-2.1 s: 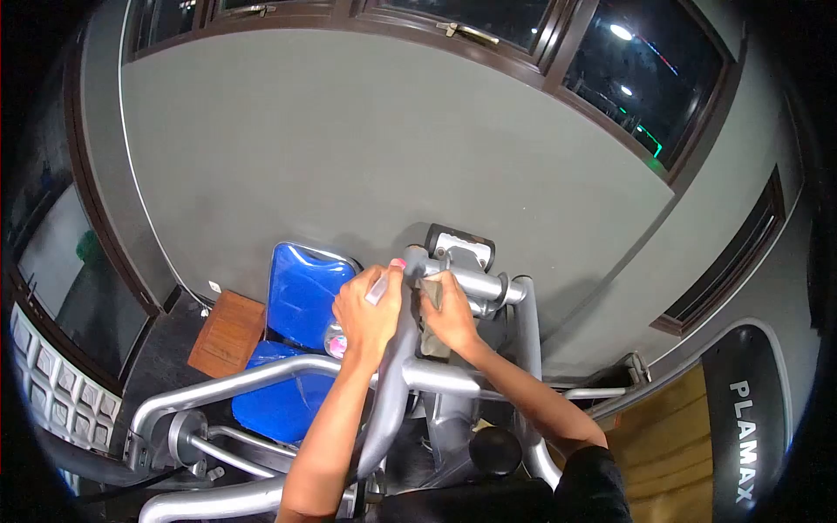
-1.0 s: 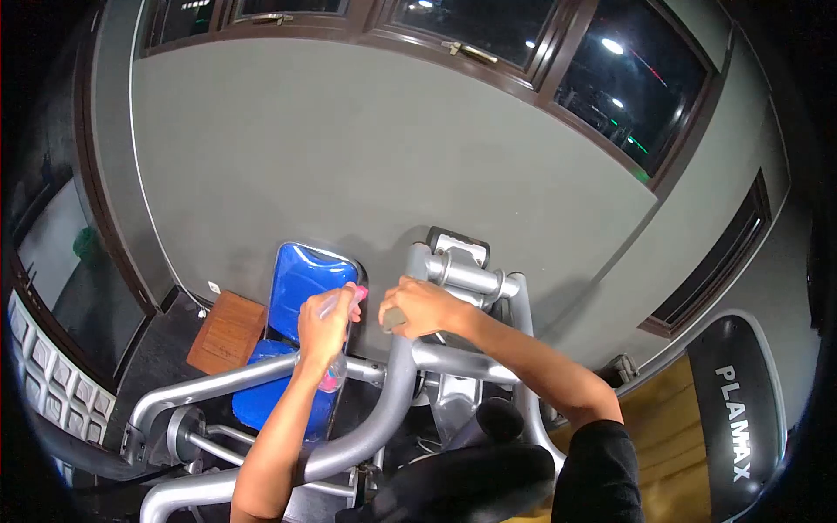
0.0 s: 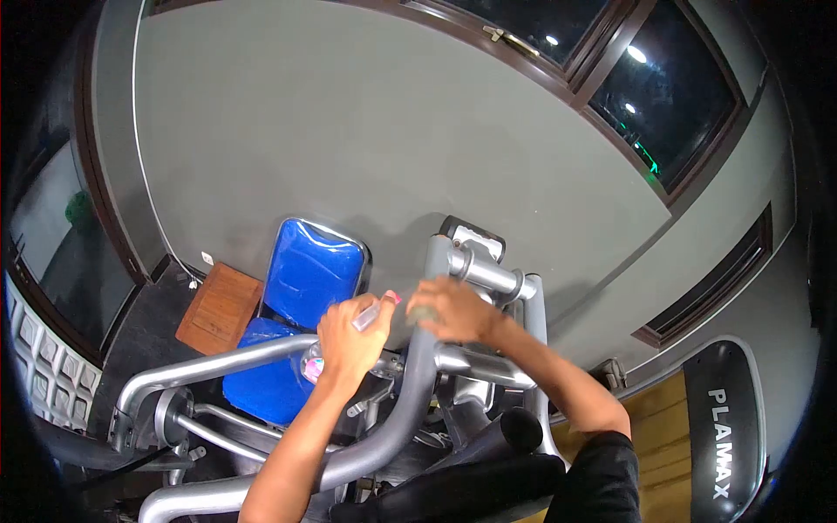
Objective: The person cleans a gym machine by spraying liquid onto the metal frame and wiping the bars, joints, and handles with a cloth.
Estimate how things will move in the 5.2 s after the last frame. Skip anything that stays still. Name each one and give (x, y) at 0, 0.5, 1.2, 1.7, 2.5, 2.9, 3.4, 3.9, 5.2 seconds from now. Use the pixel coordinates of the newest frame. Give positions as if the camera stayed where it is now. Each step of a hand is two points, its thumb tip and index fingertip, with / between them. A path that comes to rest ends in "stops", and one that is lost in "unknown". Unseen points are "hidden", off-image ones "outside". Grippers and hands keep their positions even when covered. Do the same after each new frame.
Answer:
clear spray bottle with pink nozzle: (337, 343) (350, 347) (353, 347) (353, 346) (331, 374) (296, 451) (299, 467) (270, 457) (234, 488)
grey-beige cleaning cloth: (421, 315) (439, 319) (440, 383) (438, 387) (380, 422) (425, 426) (432, 411) (392, 450) (389, 410)
left hand: (391, 292)/(378, 313) (406, 302)/(392, 324) (412, 302)/(396, 323) (410, 299)/(396, 321) (372, 304)/(376, 321) (340, 425)/(326, 425) (312, 432)/(302, 431) (270, 420)/(275, 423) (263, 460)/(253, 449)
right hand: (425, 323)/(412, 309) (442, 324)/(428, 304) (441, 390)/(414, 370) (446, 390)/(433, 395) (393, 427)/(373, 421) (432, 425)/(415, 429) (445, 413)/(443, 411) (403, 460)/(404, 454) (386, 413)/(363, 400)

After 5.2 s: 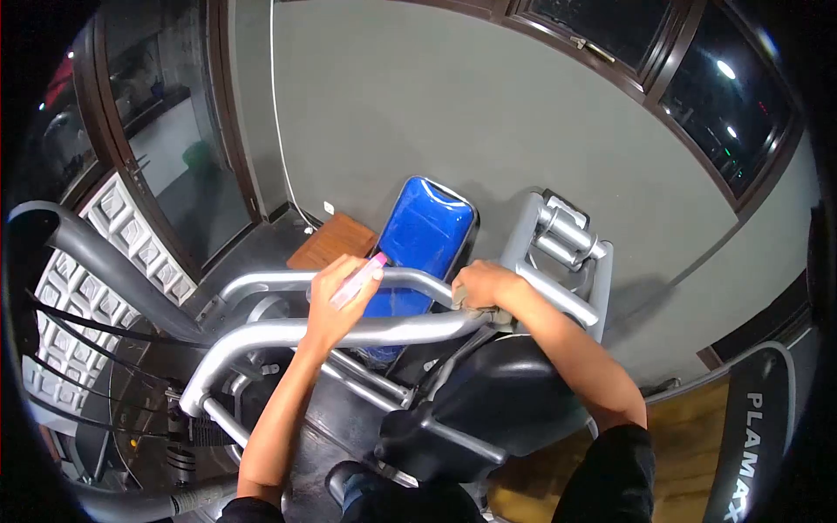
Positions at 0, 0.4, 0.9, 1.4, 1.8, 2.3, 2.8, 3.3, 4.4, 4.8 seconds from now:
clear spray bottle with pink nozzle: (343, 294) (328, 314) (332, 351) (333, 355) (331, 352) (325, 354) (333, 393) (326, 407) (267, 384) (269, 377)
grey-beige cleaning cloth: (471, 303) (449, 322) (402, 329) (384, 358) (413, 360) (410, 376) (412, 389) (417, 388) (359, 352) (393, 341)
left hand: (379, 270)/(372, 267) (369, 278)/(358, 299) (377, 295)/(373, 317) (383, 304)/(374, 324) (381, 304)/(375, 325) (372, 299)/(372, 317) (341, 328)/(340, 340) (334, 358)/(330, 365) (281, 364)/(275, 369) (283, 361)/(281, 359)
right hand: (468, 303)/(453, 292) (416, 312)/(412, 304) (405, 335)/(399, 313) (375, 362)/(384, 345) (422, 347)/(435, 347) (403, 375)/(409, 357) (406, 399)/(402, 381) (408, 400)/(414, 372) (353, 350)/(348, 329) (390, 337)/(386, 323)

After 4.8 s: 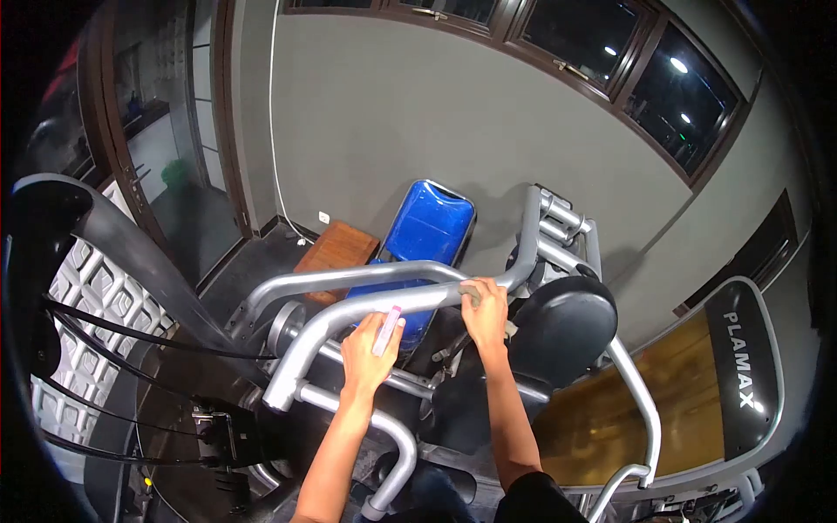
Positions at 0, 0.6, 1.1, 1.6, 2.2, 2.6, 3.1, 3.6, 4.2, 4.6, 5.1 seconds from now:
clear spray bottle with pink nozzle: (383, 340) (386, 343) (378, 339) (371, 337) (373, 338) (377, 347) (366, 352) (331, 353) (324, 354) (323, 351) (331, 330)
grey-beige cleaning cloth: (473, 295) (484, 278) (449, 281) (438, 302) (439, 332) (448, 373) (440, 376) (421, 323) (402, 317) (360, 306) (396, 301)
left hand: (401, 319)/(391, 322) (407, 325)/(394, 329) (393, 319)/(383, 325) (385, 317)/(375, 320) (388, 318)/(380, 323) (393, 322)/(383, 326) (386, 330)/(375, 330) (345, 333)/(341, 337) (345, 335)/(340, 339) (344, 336)/(340, 340) (335, 300)/(345, 302)
right hand: (470, 293)/(467, 281) (440, 269)/(444, 266) (438, 283)/(441, 279) (435, 307)/(430, 289) (435, 330)/(438, 315) (451, 360)/(462, 345) (450, 357)/(446, 345) (423, 323)/(432, 300) (399, 331)/(399, 308) (360, 345)/(345, 315) (390, 305)/(390, 292)

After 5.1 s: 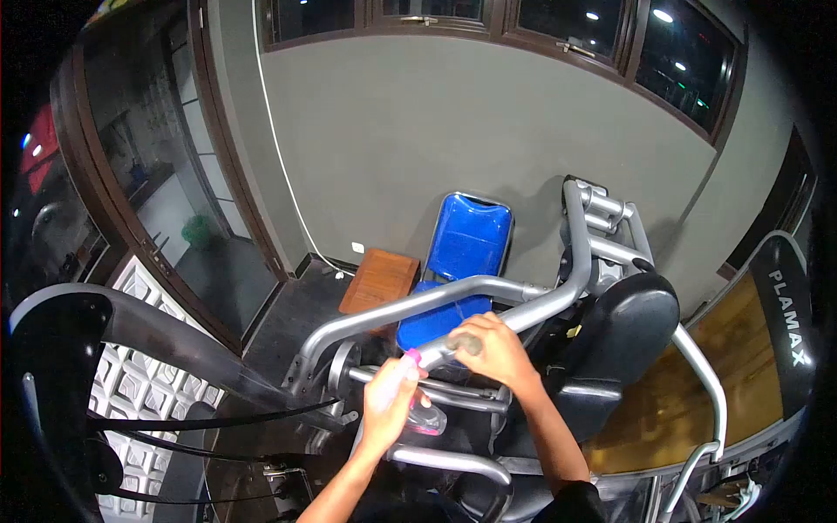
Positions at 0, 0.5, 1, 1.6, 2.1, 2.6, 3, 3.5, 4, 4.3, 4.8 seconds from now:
clear spray bottle with pink nozzle: (412, 395) (327, 403) (340, 416) (344, 431) (348, 428) (348, 428) (348, 427) (339, 435) (318, 453) (303, 459) (311, 462)
grey-beige cleaning cloth: (467, 343) (464, 334) (431, 354) (379, 393) (392, 380) (407, 402) (404, 402) (395, 376) (392, 378) (381, 403) (359, 431)
left hand: (412, 366)/(419, 360) (359, 380)/(363, 378) (365, 406)/(352, 399) (380, 430)/(356, 414) (380, 431)/(360, 415) (379, 429)/(359, 415) (377, 428)/(360, 415) (356, 420)/(346, 418) (327, 435)/(323, 436) (312, 441)/(308, 443) (321, 444)/(320, 446)
right hand: (462, 348)/(459, 334) (454, 336)/(455, 323) (398, 351)/(403, 338) (376, 401)/(371, 388) (396, 410)/(382, 394) (409, 414)/(396, 404) (404, 417)/(391, 408) (397, 394)/(383, 382) (378, 380)/(377, 371) (364, 412)/(363, 397) (371, 438)/(362, 432)

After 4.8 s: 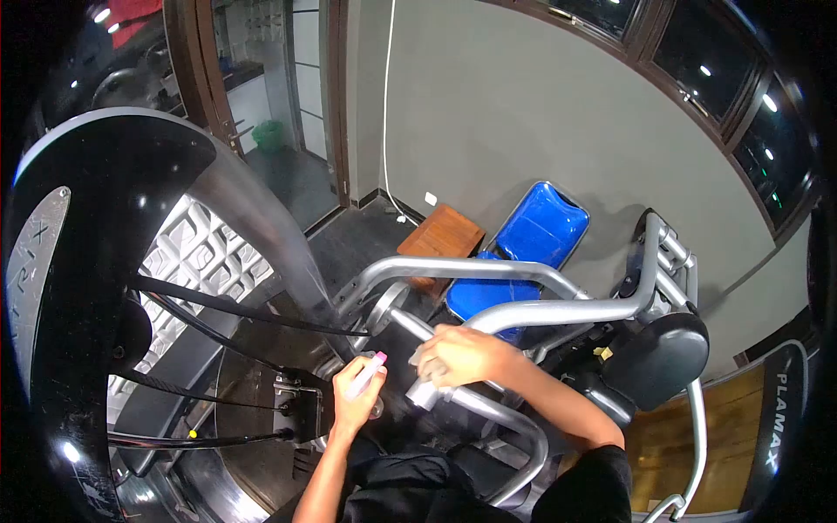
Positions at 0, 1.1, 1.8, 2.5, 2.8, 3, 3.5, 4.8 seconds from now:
clear spray bottle with pink nozzle: (364, 384) (354, 393) (367, 397) (351, 392) (353, 402) (356, 431) (351, 486) (339, 471)
grey-beige cleaning cloth: (429, 365) (471, 354) (489, 337) (422, 368) (415, 394) (445, 398) (430, 418) (420, 430)
left hand: (383, 368)/(380, 370) (371, 376)/(372, 378) (387, 382)/(388, 383) (364, 374)/(367, 378) (371, 379)/(373, 381) (373, 408)/(377, 410) (365, 465)/(370, 464) (348, 450)/(352, 451)
right hand: (440, 375)/(430, 366) (472, 372)/(461, 367) (486, 347)/(477, 337) (413, 376)/(410, 362) (415, 410)/(408, 395) (436, 410)/(428, 397) (424, 398)/(426, 383) (440, 415)/(420, 405)

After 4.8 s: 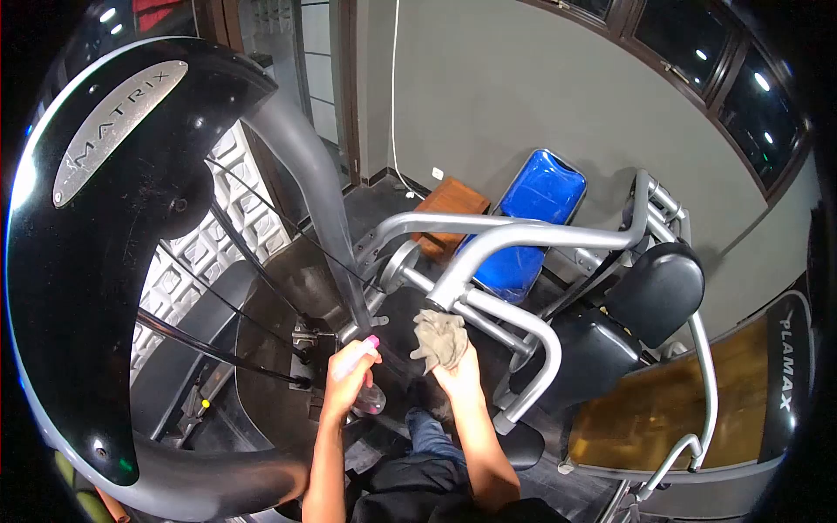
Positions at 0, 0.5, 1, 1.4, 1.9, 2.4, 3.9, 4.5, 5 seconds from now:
clear spray bottle with pink nozzle: (362, 377) (360, 373) (360, 372) (355, 372) (368, 372) (405, 311) (412, 305) stops
grey-beige cleaning cloth: (439, 340) (438, 304) (433, 303) (439, 307) (527, 317) (467, 286) (479, 287) (467, 290) (519, 303)
left hand: (373, 351)/(376, 355) (370, 353)/(374, 355) (372, 349)/(375, 356) (366, 349)/(370, 352) (389, 349)/(387, 352) (438, 302)/(419, 298) stops
right hand: (457, 324)/(439, 313) (415, 321)/(410, 310) (436, 320)/(425, 309) (432, 325)/(434, 319) (516, 313)/(509, 292) (463, 287)/(458, 277) (474, 291)/(471, 283) (474, 308)/(473, 299) (503, 299)/(499, 291)

